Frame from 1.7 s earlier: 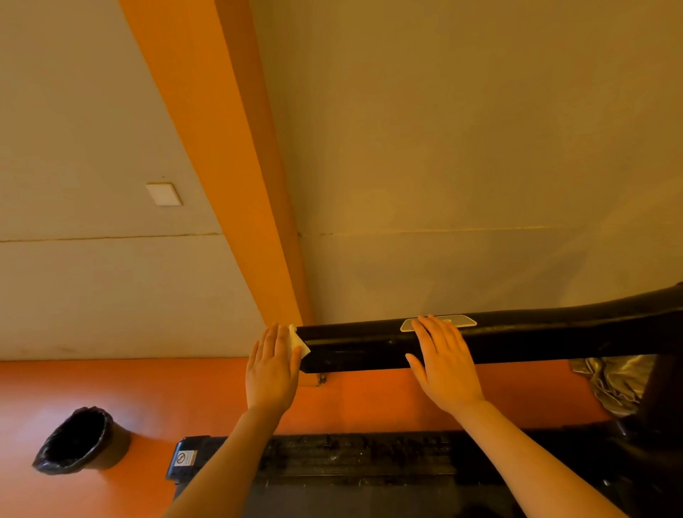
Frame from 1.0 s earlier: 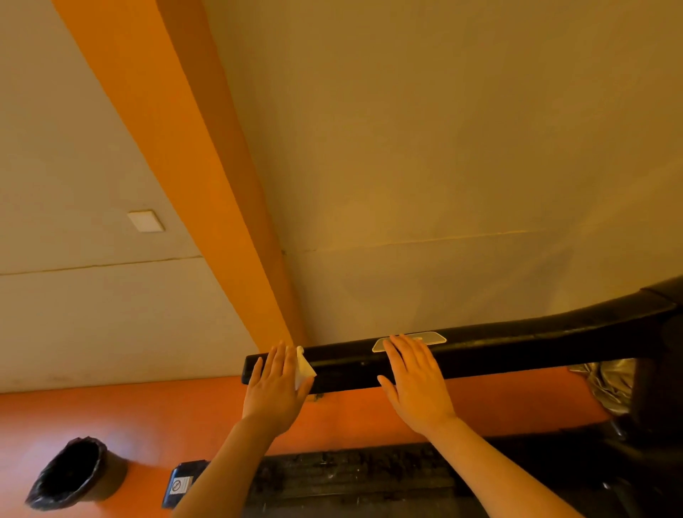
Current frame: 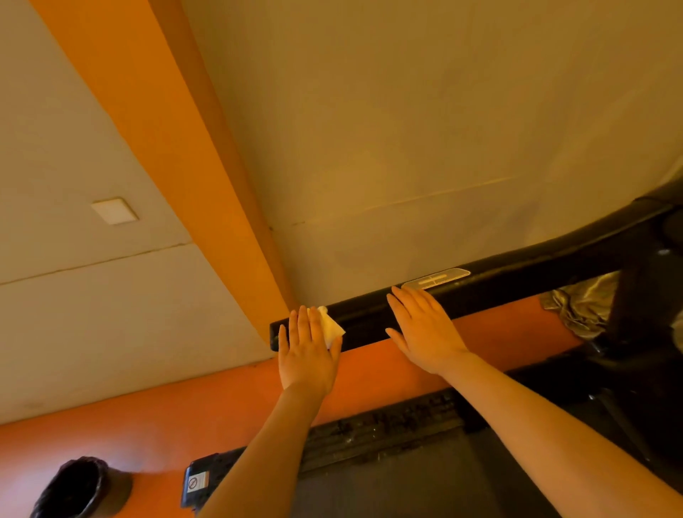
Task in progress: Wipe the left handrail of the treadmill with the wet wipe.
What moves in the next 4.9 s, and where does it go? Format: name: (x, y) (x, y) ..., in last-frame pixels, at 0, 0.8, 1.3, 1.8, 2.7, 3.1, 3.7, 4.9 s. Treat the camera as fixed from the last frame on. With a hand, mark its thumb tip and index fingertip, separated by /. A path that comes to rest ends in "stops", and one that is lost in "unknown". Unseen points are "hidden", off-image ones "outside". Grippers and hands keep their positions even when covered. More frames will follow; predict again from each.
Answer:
white wet wipe: (326, 326) (312, 333) (311, 331) (313, 333) (298, 339) (312, 348) (320, 352) (328, 336)
left hand: (336, 332)/(310, 304) (318, 338)/(297, 318) (315, 338)/(298, 313) (312, 331)/(302, 319) (299, 338)/(284, 334) (321, 345)/(305, 341) (330, 350)/(316, 341) (340, 335)/(327, 326)
right hand: (385, 326)/(388, 292) (366, 337)/(369, 305) (356, 322)/(365, 298) (360, 323)/(367, 299) (361, 327)/(367, 310) (360, 328)/(366, 311) (375, 324)/(386, 304) (375, 324)/(386, 308)

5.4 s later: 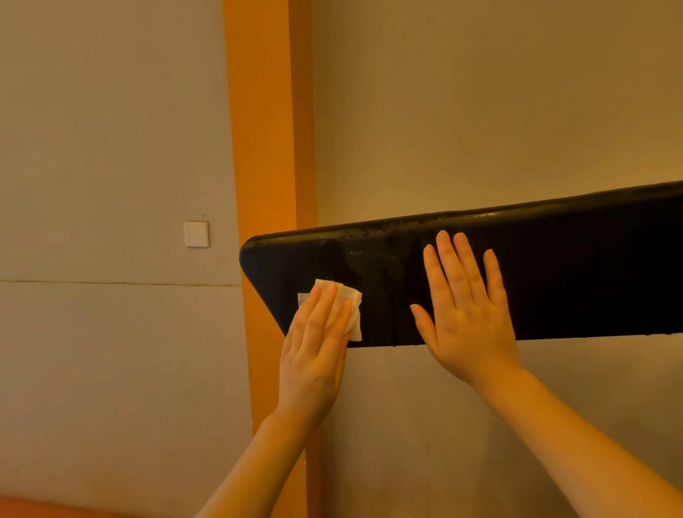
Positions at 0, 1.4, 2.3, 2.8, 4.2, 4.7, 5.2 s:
white wet wipe: (334, 309) (356, 291) (373, 298) (386, 270) (407, 259) (420, 316) (431, 254)
left hand: (342, 332)/(338, 294) (363, 316)/(369, 274) (406, 330)/(395, 277) (427, 306)/(409, 249) (449, 299)/(431, 242) (465, 361)/(445, 297) (479, 297)/(452, 233)
right hand: (412, 296)/(430, 241) (450, 300)/(464, 250) (465, 301)/(477, 251) (465, 301)/(475, 253) (467, 302)/(476, 254) (518, 301)/(530, 252) (515, 303)/(529, 252)

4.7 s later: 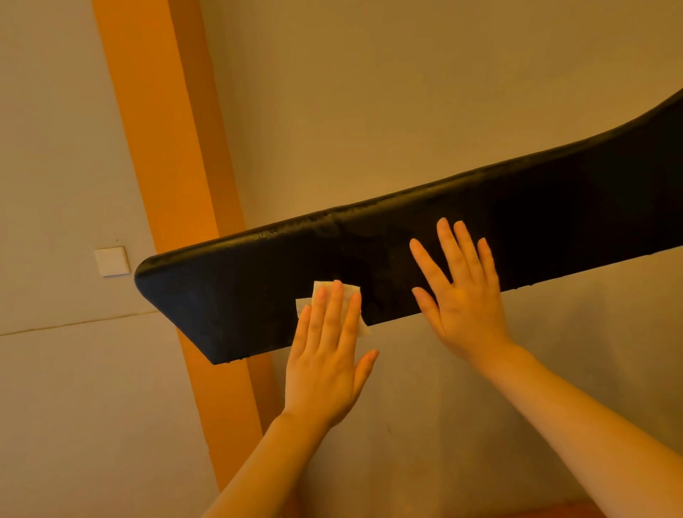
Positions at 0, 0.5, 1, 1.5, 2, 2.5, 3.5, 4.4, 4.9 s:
white wet wipe: (332, 309) (330, 250) (337, 254) (361, 297) (352, 241) (357, 256) (361, 237) (359, 240) (378, 245)
left hand: (377, 342)/(351, 287) (378, 282)/(346, 227) (382, 287)/(355, 231) (404, 337)/(381, 279) (397, 278)/(371, 220) (400, 293)/(377, 234) (402, 281)/(380, 217) (401, 274)/(381, 215) (418, 261)/(378, 215)
right hand: (413, 279)/(416, 234) (412, 281)/(416, 235) (412, 281)/(417, 235) (412, 281)/(417, 235) (412, 281)/(417, 235) (414, 282)/(418, 237) (421, 287)/(424, 242) (463, 265)/(449, 227) (472, 264)/(455, 222)

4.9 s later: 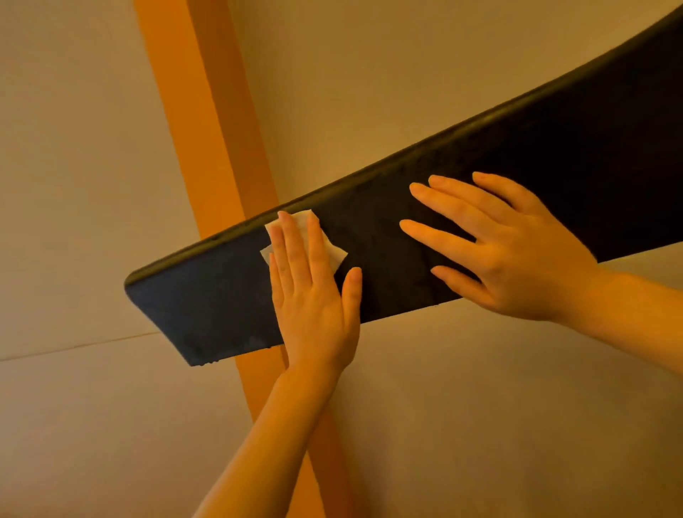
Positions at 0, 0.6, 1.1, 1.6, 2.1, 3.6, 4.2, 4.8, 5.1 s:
white wet wipe: (301, 244) (314, 245) (358, 292) (352, 258) (349, 226) (373, 228) (379, 203) (391, 213) (419, 259)
left hand: (352, 259)/(300, 211) (372, 258)/(309, 217) (411, 309)/(357, 263) (408, 278)/(353, 230) (406, 242)/(346, 197) (432, 250)/(376, 198) (443, 219)/(378, 173) (449, 238)/(392, 184) (476, 282)/(429, 225)
right hand: (430, 258)/(407, 210) (432, 254)/(416, 203) (436, 262)/(416, 205) (438, 260)/(417, 204) (441, 260)/(419, 207) (487, 232)/(473, 171) (489, 231)/(472, 174) (494, 235)/(476, 179) (544, 245)/(535, 173)

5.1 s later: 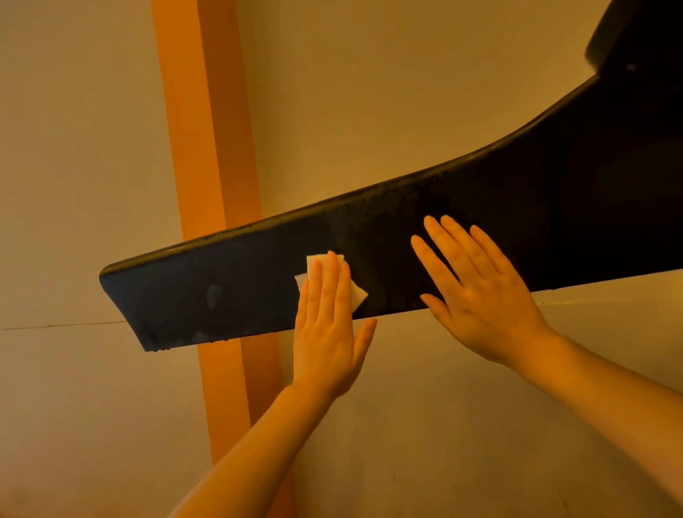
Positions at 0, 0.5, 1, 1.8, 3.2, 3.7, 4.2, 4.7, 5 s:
white wet wipe: (330, 284) (327, 250) (337, 282) (356, 286) (381, 273) (372, 222) (392, 263) (407, 277) (404, 251)
left hand: (371, 308)/(341, 259) (371, 275)/(335, 226) (382, 308)/(349, 259) (401, 319)/(370, 265) (431, 304)/(396, 249) (421, 250)/(383, 197) (439, 292)/(407, 236) (458, 309)/(425, 252) (457, 277)/(419, 223)
right hand: (422, 285)/(420, 230) (444, 277)/(453, 222) (445, 279)/(451, 225) (445, 280)/(451, 226) (485, 250)/(483, 209) (486, 252)/(482, 209) (492, 257)/(483, 214) (511, 252)/(512, 206) (514, 251)/(514, 206)

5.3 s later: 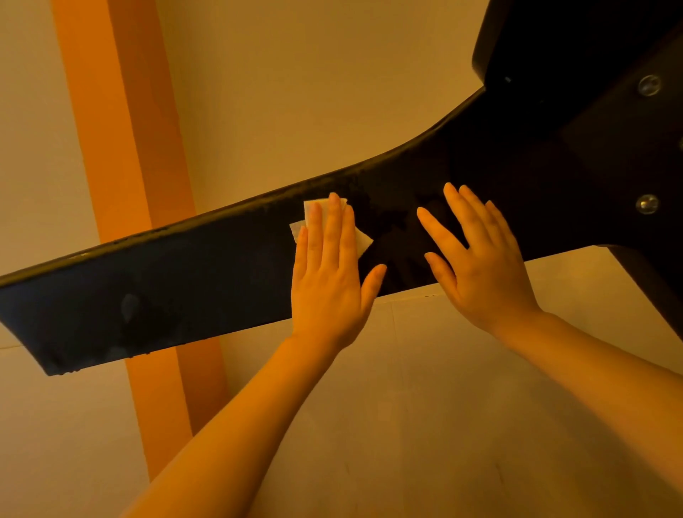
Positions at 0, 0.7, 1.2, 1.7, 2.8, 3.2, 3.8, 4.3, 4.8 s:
white wet wipe: (330, 231) (337, 220) (356, 245) (370, 237) (396, 233) (401, 220) (394, 187) (427, 241) (438, 223)
left hand: (383, 255)/(343, 202) (389, 243)/(351, 191) (405, 274)/(371, 219) (422, 268)/(387, 212) (447, 266)/(412, 208) (456, 251)/(419, 193) (449, 215)/(411, 159) (481, 278)/(448, 216) (492, 264)/(461, 201)
right hand: (429, 245)/(428, 203) (436, 251)/(433, 209) (436, 252)/(433, 210) (482, 238)/(476, 195) (481, 239)/(478, 196) (481, 240)/(478, 197) (522, 234)/(534, 185) stops

